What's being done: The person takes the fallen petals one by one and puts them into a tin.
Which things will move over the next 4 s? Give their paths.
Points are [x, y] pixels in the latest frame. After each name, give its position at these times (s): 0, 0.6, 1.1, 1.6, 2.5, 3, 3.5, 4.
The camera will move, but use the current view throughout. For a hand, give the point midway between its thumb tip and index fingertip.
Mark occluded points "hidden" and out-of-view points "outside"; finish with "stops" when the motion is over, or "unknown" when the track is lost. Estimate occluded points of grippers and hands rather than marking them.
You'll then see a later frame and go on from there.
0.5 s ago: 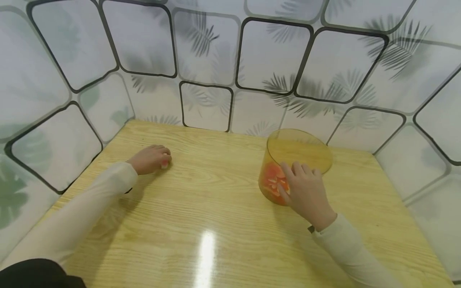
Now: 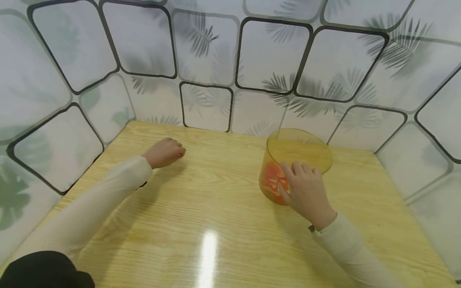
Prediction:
pale pink petal: [208, 153] [276, 134] hidden hidden hidden hidden hidden hidden
deep pink petal: [158, 157] [158, 157] [158, 157] [159, 156] [160, 154] [165, 147] [254, 125] hidden
left hand: [181, 158] [274, 137] [292, 136] [213, 138] [164, 155] [167, 149] [254, 128] [306, 144]

